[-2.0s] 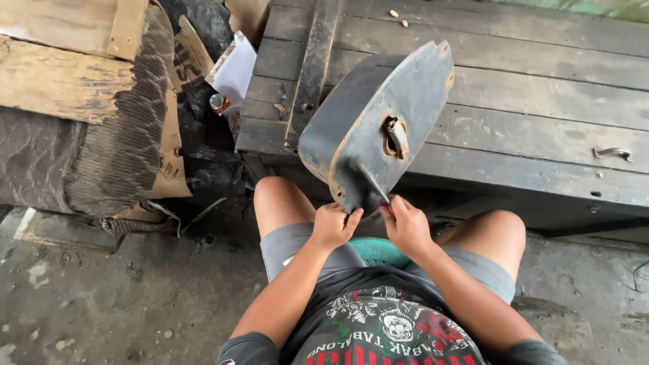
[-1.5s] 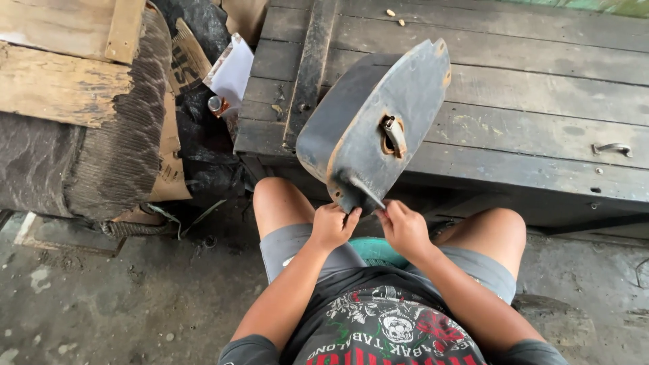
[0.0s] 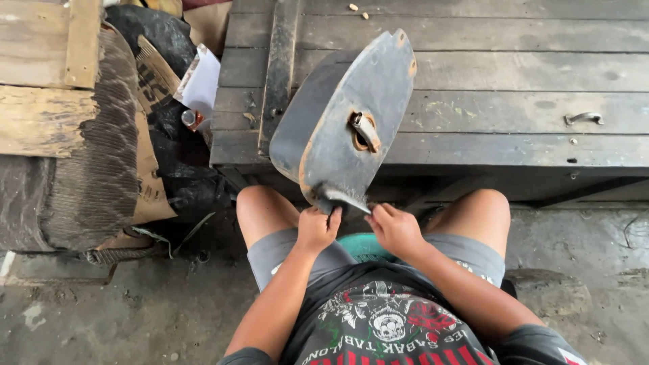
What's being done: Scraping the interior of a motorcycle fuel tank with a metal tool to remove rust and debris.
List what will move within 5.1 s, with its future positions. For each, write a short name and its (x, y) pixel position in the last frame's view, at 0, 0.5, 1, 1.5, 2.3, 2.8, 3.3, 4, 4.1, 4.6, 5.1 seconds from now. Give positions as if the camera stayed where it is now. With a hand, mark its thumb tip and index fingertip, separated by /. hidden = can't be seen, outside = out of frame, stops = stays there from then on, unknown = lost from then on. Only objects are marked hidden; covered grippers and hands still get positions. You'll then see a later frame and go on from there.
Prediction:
gray metal fuel tank: (345, 118) (344, 118) (344, 118) (342, 119) (345, 113) (346, 102) stops
wire brush with red grip: (348, 201) (353, 199) (348, 201) (347, 204) (346, 161) (408, 229) (429, 240) (400, 209) (396, 205) (410, 206) (391, 203)
white lined notebook: (199, 80) (199, 80) (199, 80) (199, 80) (199, 80) (174, 81) (187, 120) outside (127, 16) outside (190, 27)
left hand: (340, 212)/(330, 226) (340, 211)/(330, 229) (343, 210)/(333, 226) (343, 205)/(335, 224) (343, 216)/(324, 223) (180, 109)/(177, 95) (174, 92)/(180, 96) (84, 38)/(89, 50) (97, 39)/(106, 53) outside outside
right hand: (367, 216)/(380, 220) (370, 215)/(383, 220) (369, 216)/(380, 220) (369, 218)/(380, 221) (360, 187)/(372, 192) (412, 245)/(414, 236) (424, 248)/(422, 243) (403, 224)/(417, 230) (398, 222)/(404, 223) (407, 221)/(405, 216) (391, 216)/(400, 221)

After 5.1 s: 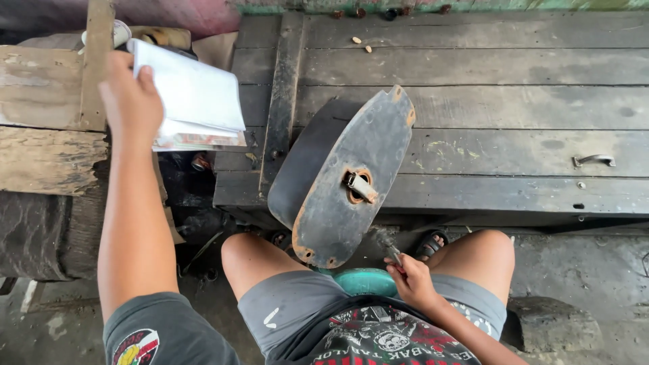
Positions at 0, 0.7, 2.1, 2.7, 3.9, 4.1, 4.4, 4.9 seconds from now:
wire brush with red grip: (391, 252) (394, 239) (374, 240) (364, 232) (355, 245) (357, 242) (365, 236) (358, 195)
white lined notebook: (189, 97) (153, 28) (113, 107) (101, 110) hidden hidden hidden hidden
left hand: (145, 66)/(135, 64) (149, 52)/(145, 68) (28, 104)/(35, 114) (11, 109)/(15, 118) unknown
right hand: (391, 266)/(400, 272) (393, 251)/(389, 247) (374, 255)/(376, 255) (368, 248)/(370, 245) (358, 253)/(362, 250) (361, 252)/(364, 251) (369, 254)/(376, 256) (350, 228)/(359, 230)

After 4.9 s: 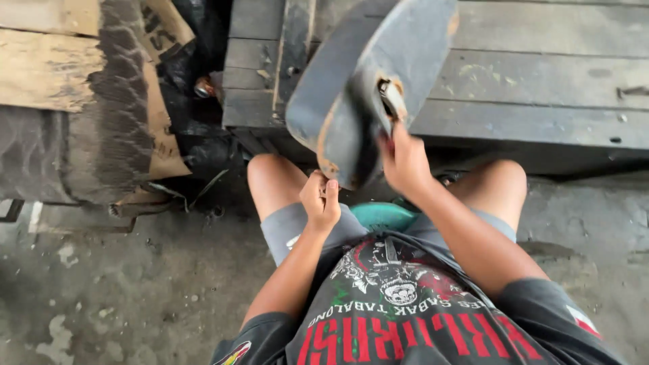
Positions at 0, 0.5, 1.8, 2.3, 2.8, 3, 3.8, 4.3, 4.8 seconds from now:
gray metal fuel tank: (371, 83) (363, 87) (363, 97) (368, 103) (366, 97) (369, 98) (368, 98) (366, 101) (361, 100)
wire brush with red grip: (388, 109) (354, 94) (378, 34) (384, 38) (369, 78) (349, 138) (358, 175) (363, 174) (371, 155)
left hand: (329, 184)/(335, 184) (333, 184)/(334, 190) (348, 189)/(340, 208) (352, 188)/(345, 199) (355, 190)/(349, 202) (356, 189)/(348, 200) (343, 199)/(349, 188) (343, 199)/(344, 208) (343, 198)/(342, 205)
right hand: (379, 146)/(389, 147) (362, 135)/(373, 138) (386, 88)/(394, 82) (386, 83)/(395, 78) (368, 120)/(376, 109) (360, 167)/(369, 164) (369, 196)/(379, 197) (376, 191)/(383, 190) (378, 185)/(385, 182)

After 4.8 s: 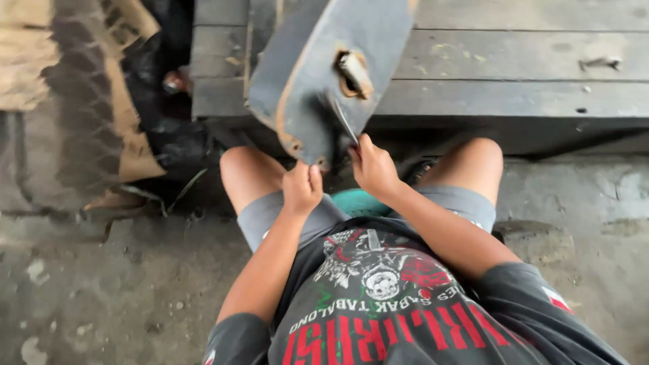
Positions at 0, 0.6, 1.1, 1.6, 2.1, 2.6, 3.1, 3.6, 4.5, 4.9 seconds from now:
wire brush with red grip: (344, 123) (330, 162) (342, 145) (347, 134) (337, 157) (305, 149) (323, 170) (340, 167) (323, 166) (303, 150)
left hand: (315, 168)/(313, 175) (306, 169)/(311, 166) (306, 166)/(310, 168) (309, 165)/(317, 172) (306, 166)/(312, 169) (286, 169)/(301, 151) (288, 177)/(310, 156) (281, 174)/(305, 159) (270, 170)/(295, 150) (257, 164)/(287, 140)
right hand: (351, 154)/(358, 151) (341, 175)/(346, 170) (348, 166)/(356, 163) (351, 162)/(356, 158) (344, 176)/(354, 173) (322, 177)/(330, 171) (340, 185)/(347, 180) (348, 178)/(356, 174) (339, 187)/(347, 182) (320, 180)/(326, 169)

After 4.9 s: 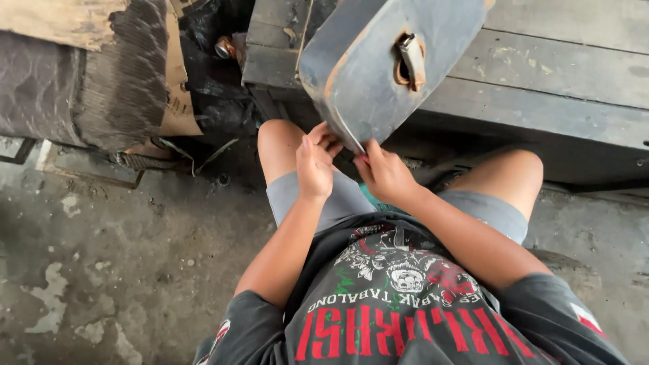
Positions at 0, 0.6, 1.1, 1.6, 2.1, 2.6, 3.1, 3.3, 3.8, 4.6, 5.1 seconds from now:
wire brush with red grip: (347, 131) (367, 144) (371, 138) (370, 148) (372, 158) (362, 155) (370, 154) (349, 108) (342, 111) (367, 147) (361, 114)
left hand: (303, 135)/(336, 117) (302, 134)/(333, 119) (304, 135)/(337, 122) (307, 134)/(337, 125) (304, 138)/(337, 125) (300, 139)/(334, 123) (304, 135)/(335, 119) (304, 135)/(338, 122) (291, 129)/(333, 111) (312, 131)/(348, 123) (348, 128)/(347, 128)
right hand: (358, 164)/(365, 155) (373, 165)/(376, 174) (375, 160)/(378, 173) (374, 169)/(379, 176) (378, 176)/(389, 179) (371, 172)/(379, 170) (380, 174)/(390, 174) (359, 141)/(371, 145) (351, 146)/(362, 149) (376, 168)/(388, 171) (382, 142)/(395, 142)

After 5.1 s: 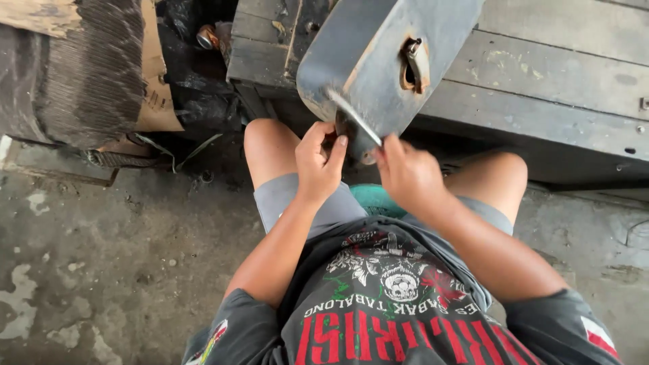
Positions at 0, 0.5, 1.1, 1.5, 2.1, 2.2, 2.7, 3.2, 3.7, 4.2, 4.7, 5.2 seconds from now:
wire brush with red grip: (356, 118) (343, 117) (392, 89) (379, 24) (393, 39) (388, 38) (382, 37) (387, 116) (387, 132) (357, 127) (350, 129) (343, 132)
left hand: (342, 133)/(342, 133) (345, 127)/(338, 132) (347, 130)/(340, 132) (349, 131)/(342, 130) (350, 131)/(341, 130) (351, 131)/(342, 131) (346, 127)/(340, 131) (360, 136)/(349, 146) (368, 154)/(352, 172) (368, 162)/(354, 173) (364, 164)/(352, 174) (359, 163)/(352, 172)
right hand: (377, 148)/(390, 148) (369, 151)/(383, 147) (393, 127)/(404, 131) (375, 57)/(386, 67) (397, 87)/(414, 96) (395, 90)/(409, 98) (386, 85)/(398, 98) (393, 149)/(407, 159) (393, 163)/(402, 169) (366, 154)/(377, 159) (362, 155)/(370, 155) (360, 158)/(368, 156)

